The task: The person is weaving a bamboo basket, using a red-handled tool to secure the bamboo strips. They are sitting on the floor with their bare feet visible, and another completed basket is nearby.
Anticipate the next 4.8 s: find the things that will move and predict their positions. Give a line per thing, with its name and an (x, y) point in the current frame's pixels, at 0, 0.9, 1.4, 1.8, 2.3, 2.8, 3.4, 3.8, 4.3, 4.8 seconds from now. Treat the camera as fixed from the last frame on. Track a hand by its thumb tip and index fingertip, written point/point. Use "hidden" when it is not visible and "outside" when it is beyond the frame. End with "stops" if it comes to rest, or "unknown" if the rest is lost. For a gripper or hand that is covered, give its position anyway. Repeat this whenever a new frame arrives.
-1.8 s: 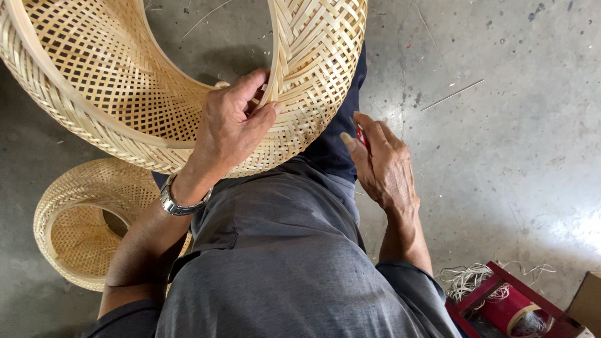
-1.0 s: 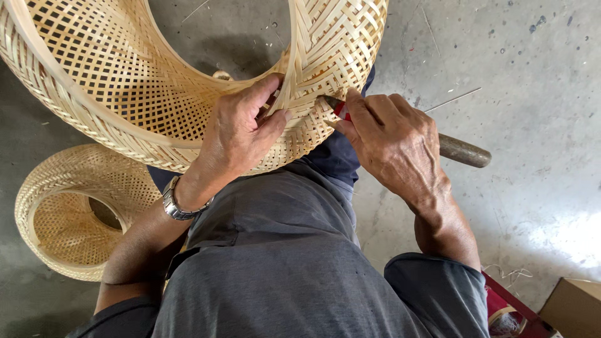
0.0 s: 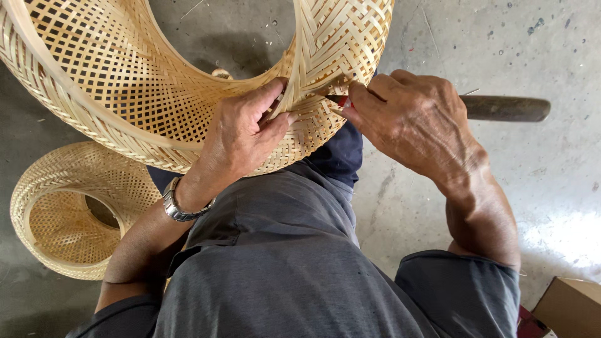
red-handled knife tool: (346, 101) (333, 131) (324, 117) (321, 112) (321, 111) (337, 128) (327, 123) (322, 127) (334, 127) (345, 127)
left hand: (292, 116)/(287, 84) (289, 108)/(284, 83) (288, 107)/(284, 83) (287, 106)/(281, 84) (288, 106)/(282, 86) (284, 107)/(282, 88) (285, 110)/(281, 89) (283, 109)/(281, 85) (293, 100)/(278, 106) (295, 99)/(282, 101)
right hand: (344, 110)/(353, 91) (335, 139)/(344, 133) (324, 126)/(334, 109) (321, 121)/(335, 104) (322, 120)/(336, 104) (311, 124)/(311, 95) (302, 121)/(303, 98) (301, 120)/(302, 99) (369, 126)/(370, 95) (335, 129)/(358, 95)

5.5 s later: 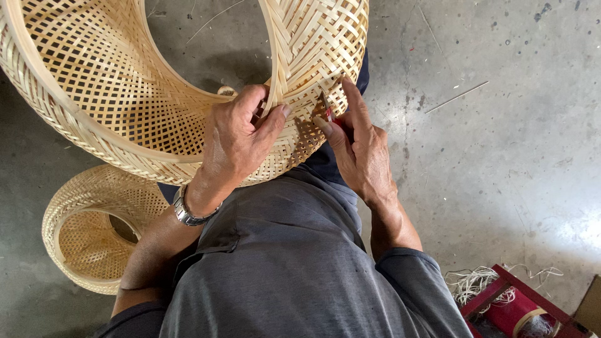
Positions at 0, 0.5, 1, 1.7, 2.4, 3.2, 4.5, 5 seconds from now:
red-handled knife tool: (333, 119) (333, 115) (329, 115) (329, 113) (329, 111) (328, 112) (346, 112) (345, 109)
left hand: (287, 105)/(274, 106) (288, 105)/(277, 105) (286, 105)/(275, 105) (288, 106)/(276, 106) (286, 107)/(274, 105) (286, 107)/(276, 105) (286, 99)/(266, 98) (299, 114)/(269, 103)
right hand: (324, 122)/(349, 78) (324, 116)/(338, 78) (323, 119)/(335, 83) (324, 116)/(326, 90) (327, 116)/(337, 99) (325, 117)/(335, 98) (338, 116)/(358, 82) (349, 120)/(341, 107)

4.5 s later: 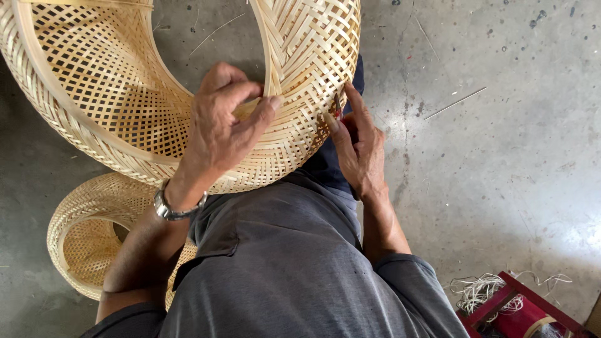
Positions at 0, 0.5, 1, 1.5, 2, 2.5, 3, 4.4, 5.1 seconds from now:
large woven bamboo basket: (164, 98) (165, 96) (164, 96) (163, 97) (157, 100) (151, 88) (151, 93) (145, 91) (143, 94)
red-handled knife tool: (339, 115) (337, 111) (347, 123) (340, 118) (342, 115) (339, 121) (348, 119) (305, 111) (302, 104)
left hand: (280, 102)/(261, 102) (292, 117)/(264, 106) (291, 110)/(265, 103) (291, 115)/(265, 106) (281, 92)/(272, 79) (281, 99)/(273, 84) (277, 98)/(275, 71) (277, 101)/(275, 80) (282, 97)/(280, 86)
right hand: (331, 119)/(350, 86) (341, 121)/(334, 109) (328, 115)/(326, 97) (324, 110)/(326, 100) (327, 113)/(325, 100) (318, 114)/(320, 110) (344, 122)/(352, 94) (297, 127)/(306, 88) (299, 121)/(307, 83)

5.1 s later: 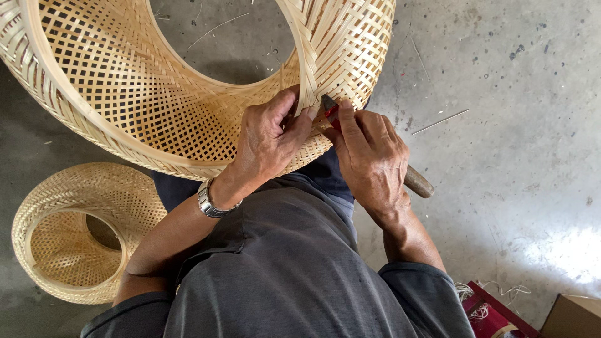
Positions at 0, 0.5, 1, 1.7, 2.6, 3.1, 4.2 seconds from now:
red-handled knife tool: (333, 116) (334, 114) (333, 110) (333, 100) (328, 118) (325, 114) (331, 121)
left hand: (315, 108)/(314, 98) (312, 108)/(311, 90) (314, 105)/(308, 92) (310, 100)/(309, 84) (311, 106)/(307, 92) (312, 105)/(306, 101) (311, 108)/(304, 108)
right hand: (326, 132)/(343, 99) (326, 131)/(339, 98) (327, 128)/(337, 95) (330, 118)/(345, 102) (326, 128)/(326, 118) (326, 125)/(330, 115) (332, 132)/(335, 112)

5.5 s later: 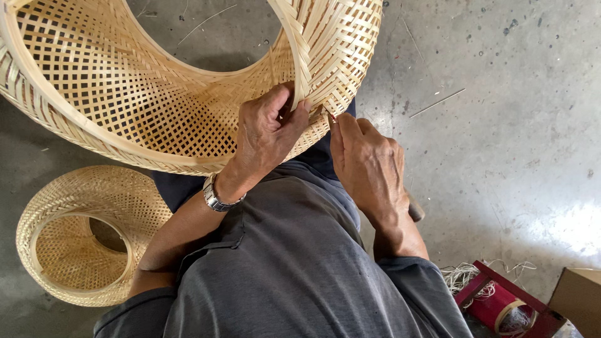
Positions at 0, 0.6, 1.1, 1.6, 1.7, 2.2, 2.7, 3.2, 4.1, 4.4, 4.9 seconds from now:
red-handled knife tool: (332, 119) (330, 118) (329, 121) (334, 122) (334, 120) (335, 118) (339, 118) (330, 109) (333, 104) (333, 97) (329, 94)
left hand: (309, 100)/(304, 98) (310, 95)/(292, 111) (308, 92)/(289, 113) (310, 94)/(287, 111) (310, 94)/(288, 112) (308, 93)/(285, 113) (311, 95)/(289, 114) (313, 96)/(291, 116) (312, 94)/(290, 112) stops
right hand: (332, 124)/(344, 136) (329, 128)/(337, 108) (328, 128)/(335, 112) (336, 130)/(339, 119) (337, 128)/(340, 118) (336, 126)/(339, 114) (338, 130)/(351, 92) (332, 126)/(340, 93) (330, 119)/(334, 95) (334, 112)/(342, 98) (339, 103)/(348, 93)

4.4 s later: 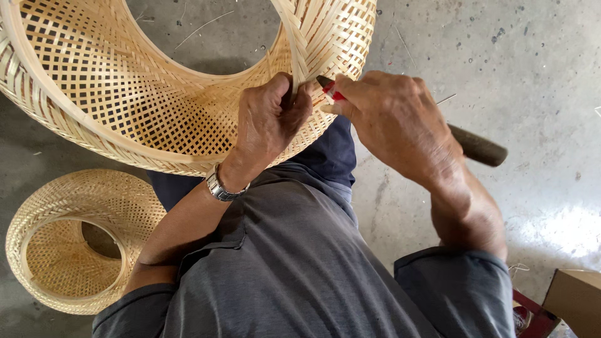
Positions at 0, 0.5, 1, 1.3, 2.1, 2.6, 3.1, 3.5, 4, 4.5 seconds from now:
large woven bamboo basket: (170, 86) (167, 87) (170, 85) (169, 85) (171, 86) (173, 86) (173, 87) (172, 86) (173, 87) (189, 87)
red-handled knife tool: (333, 91) (329, 88) (323, 112) (319, 111) (323, 113) (321, 119) (321, 116) (332, 142) (338, 141) (351, 147)
left hand: (311, 86)/(289, 105) (309, 84)/(290, 106) (305, 92)/(294, 96) (304, 93)/(298, 93) (309, 99)/(302, 101) (306, 102)/(302, 103) (307, 102)/(299, 109) (308, 101)/(298, 110) (312, 97)/(300, 105) (318, 97)/(300, 118)
right hand: (334, 105)/(342, 92) (339, 97)/(347, 87) (325, 128)/(327, 101) (321, 123)/(322, 98) (325, 125)/(323, 103) (325, 131)/(319, 106) (320, 128)/(319, 106) (333, 116)/(319, 105) (340, 114)/(321, 120) (356, 128)/(340, 124)

